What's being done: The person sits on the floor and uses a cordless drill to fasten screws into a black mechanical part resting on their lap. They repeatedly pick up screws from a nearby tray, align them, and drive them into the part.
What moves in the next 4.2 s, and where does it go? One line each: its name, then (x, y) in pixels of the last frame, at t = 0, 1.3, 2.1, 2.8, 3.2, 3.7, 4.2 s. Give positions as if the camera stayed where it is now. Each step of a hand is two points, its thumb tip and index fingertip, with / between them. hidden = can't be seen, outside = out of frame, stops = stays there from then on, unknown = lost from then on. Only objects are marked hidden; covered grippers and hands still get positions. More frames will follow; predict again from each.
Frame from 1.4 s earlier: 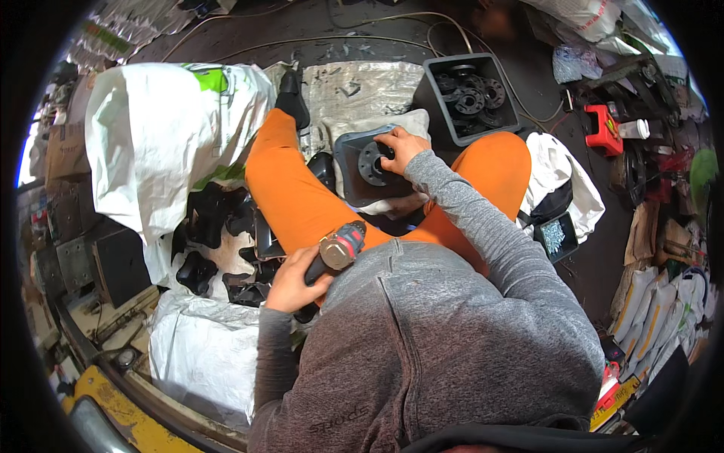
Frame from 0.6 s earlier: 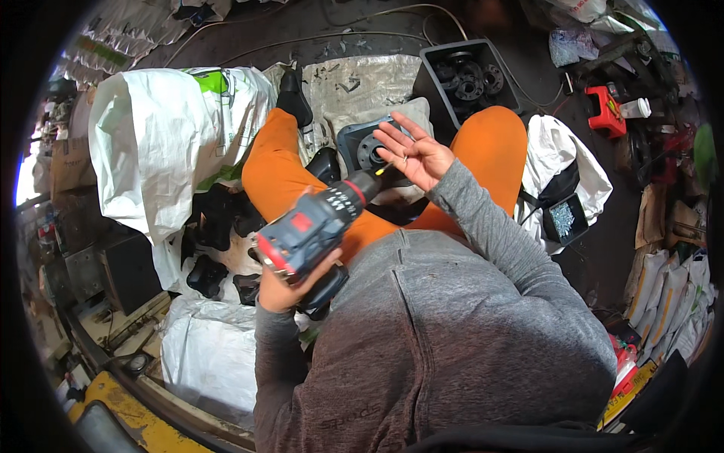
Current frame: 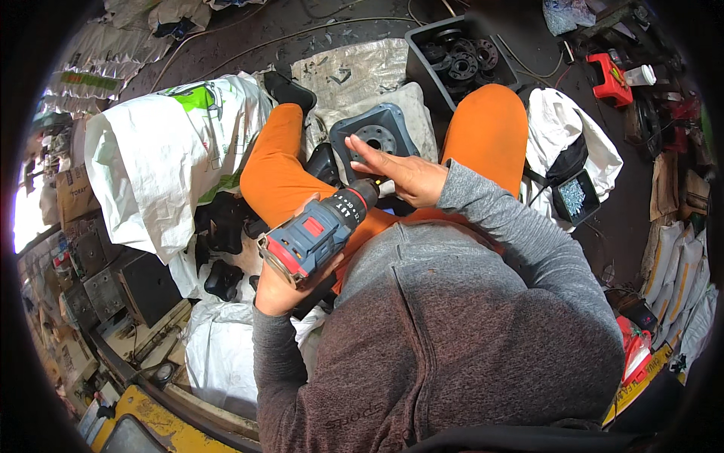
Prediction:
cordless drill: (315, 234) (314, 236) (294, 216) (302, 179) (312, 167) (303, 153) (305, 155)
black round flange with holes: (374, 143) (374, 143) (374, 143) (368, 153) (362, 154) (357, 147) (357, 149)
single silver screw: hidden hidden (373, 161) (356, 142) hidden hidden hidden
left hand: (339, 256)/(324, 205) (336, 263)/(328, 219) (318, 240)/(304, 218) (326, 200)/(314, 180) (330, 188)/(322, 168) (325, 172)/(314, 161) (326, 176)/(318, 159)
right hand: (387, 185)/(354, 139) (401, 194)/(337, 157) (381, 147)/(364, 161) (390, 140)/(398, 135) (374, 138)/(376, 141) (366, 132)/(369, 136) (366, 133)/(370, 136)

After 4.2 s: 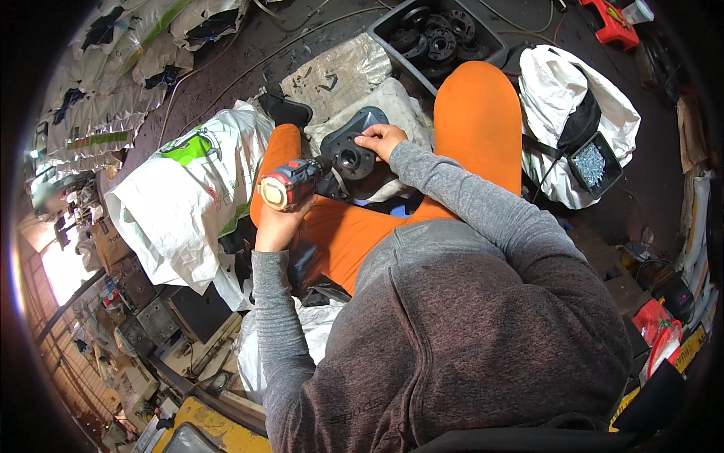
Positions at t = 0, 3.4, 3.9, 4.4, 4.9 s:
cordless drill: (292, 185) hidden hidden hidden (311, 262)
black square plastic horn: (356, 136) (368, 151) stops
handful of silver screws: hidden (596, 165) (602, 166) (526, 169) (379, 187)
right hand: (354, 141)/(362, 141) (607, 165)/(602, 162) (607, 165)/(607, 155) (575, 128)/(568, 117) (381, 182)/(375, 181)

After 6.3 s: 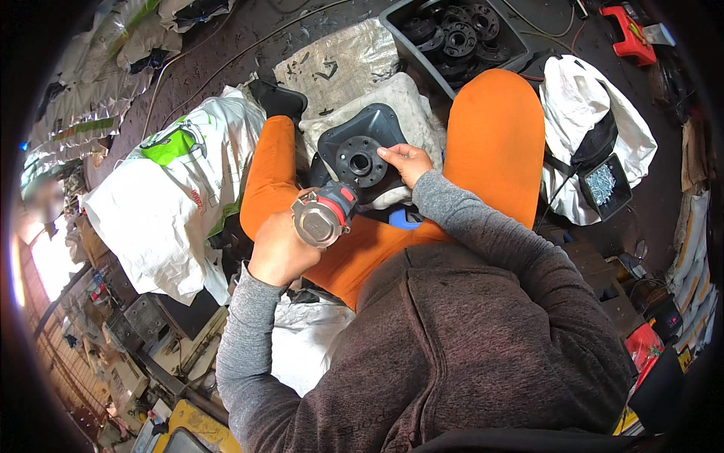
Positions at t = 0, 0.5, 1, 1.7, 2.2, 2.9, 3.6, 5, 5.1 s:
cordless drill: (325, 213) (320, 221) (320, 214) (318, 236) (337, 260) (319, 268) (334, 266) (344, 207) (344, 206)
handful of silver screws: hidden hidden hidden (416, 161) (407, 182) (404, 195) (403, 195) hidden hidden
left hand: (318, 239)/(316, 219) (320, 240)/(320, 211) (318, 239)/(317, 212) (338, 252)/(339, 231) (358, 275)/(356, 260) (343, 283)/(341, 269) (347, 284)/(343, 263) (353, 225)/(347, 186) (353, 223)/(347, 184)
right hand: (378, 152)/(380, 158) (376, 155)/(379, 164) (375, 149)/(378, 161) (400, 137)/(393, 144) (407, 157)/(381, 157) (392, 177)/(382, 180) (388, 178)/(384, 181) (371, 161)/(376, 168) (371, 161)/(376, 168)

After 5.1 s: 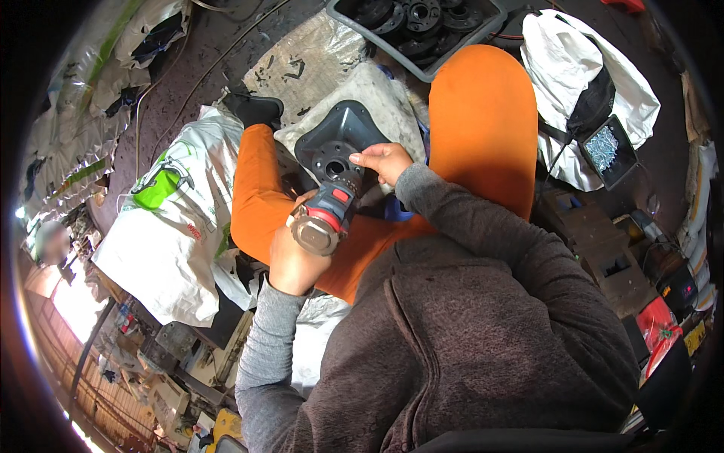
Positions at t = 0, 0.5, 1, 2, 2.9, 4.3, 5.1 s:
cordless drill: (325, 216) (321, 269) (332, 281) (302, 281) (299, 250) (316, 222) (344, 282)
black square plastic horn: (343, 139) (341, 147) (341, 147) (341, 147) (341, 147) (338, 135) (277, 271)
black round flange with holes: (336, 165) (334, 168) (334, 168) (334, 168) (334, 168) (339, 150) (291, 289)
handful of silver screws: hidden (395, 150) (380, 174) (368, 197) hidden hidden hidden
left hand: (336, 231)/(323, 195) (348, 276)/(343, 261) (352, 281)/(344, 266) (324, 290)/(321, 278) (320, 256)/(315, 239) (336, 238)/(315, 209) (163, 292)/(158, 289)
right hand: (349, 159)/(358, 162) (386, 132)/(368, 131) (369, 154)/(350, 148) (350, 178)/(346, 188) (369, 151)/(363, 159) (361, 136)/(363, 132) (283, 260)/(286, 251)

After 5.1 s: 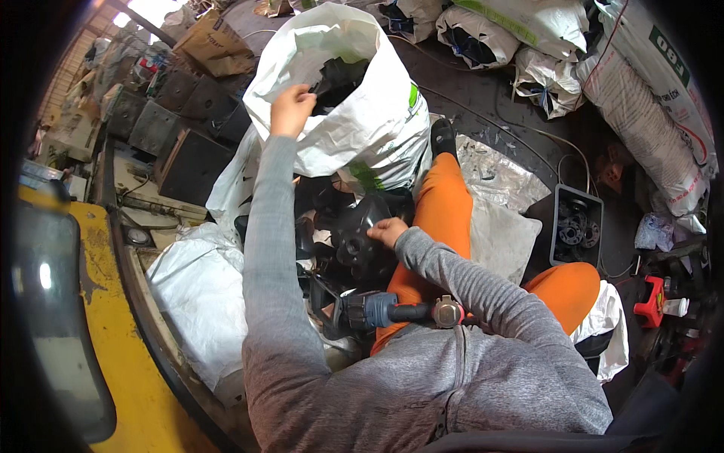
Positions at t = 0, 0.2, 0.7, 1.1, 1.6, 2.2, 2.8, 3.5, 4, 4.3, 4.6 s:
cordless drill: (396, 311) (396, 311) (396, 311) (396, 311) (396, 311) (411, 289) (399, 270) (424, 274) (423, 269) (422, 226) (427, 221)
black square plastic horn: (366, 226) (377, 212) hidden hidden hidden hidden hidden hidden hidden hidden hidden
black round flange with holes: (354, 248) (365, 217) hidden hidden hidden hidden hidden hidden hidden hidden hidden
black square plastic horn: hidden hidden hidden (479, 166) (488, 236) stops
black round flange with holes: hidden hidden hidden hidden hidden (513, 238) (514, 235) (514, 235) (514, 235) (499, 234) (501, 236)
handful of silver screws: hidden hidden hidden hidden hidden hidden (517, 266) (510, 275) (503, 273) hidden hidden
left hand: (317, 94)/(312, 86) (340, 83)/(334, 78) (330, 50)/(322, 51) (476, 189)/(496, 161) (479, 267)/(502, 262) (420, 308)/(437, 280) (432, 298)/(444, 262) (470, 301)/(485, 279) (462, 295)/(484, 263) (466, 253)/(472, 238) (466, 247)/(473, 231)
right hand: (370, 229)/(373, 227) (372, 223)/(368, 223) (597, 264)/(594, 257) (599, 244)/(598, 250) (591, 235)/(595, 239) (506, 255)/(507, 245) (523, 261)/(516, 246) (517, 262)/(512, 259) (511, 265)/(501, 252) (518, 241)/(510, 246) (506, 236)/(502, 243)

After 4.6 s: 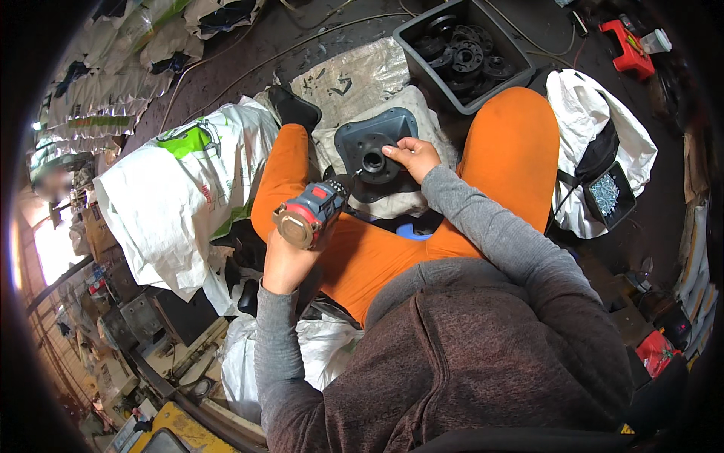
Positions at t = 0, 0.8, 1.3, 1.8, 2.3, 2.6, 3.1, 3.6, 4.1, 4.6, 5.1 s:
cordless drill: (310, 213) (319, 219) (321, 205) (332, 195) (322, 231) (347, 245) (325, 256) (324, 260) (331, 215) (352, 182) (370, 181)
handful of silver screws: hidden hidden hidden hidden hidden (414, 175) (408, 194) (415, 189) hidden hidden hidden
left hand: (326, 234)/(320, 212) (326, 248)/(323, 225) (321, 239)/(316, 220) (332, 224)/(332, 195) (340, 251)/(340, 230) (365, 258)/(362, 241) (346, 268)/(344, 254) (342, 285)/(338, 264) (340, 243)/(338, 221) (342, 219)/(346, 187) (362, 218)/(362, 180)
right hand: (382, 150)/(390, 156) (375, 169)/(387, 174) (377, 151)/(392, 154) (378, 153)/(396, 158) (399, 131)/(397, 127) (416, 155)/(386, 159) (401, 185)/(386, 178) (402, 199)/(394, 198) (404, 142)/(401, 148) (384, 154)/(389, 159) (383, 156)/(387, 162)

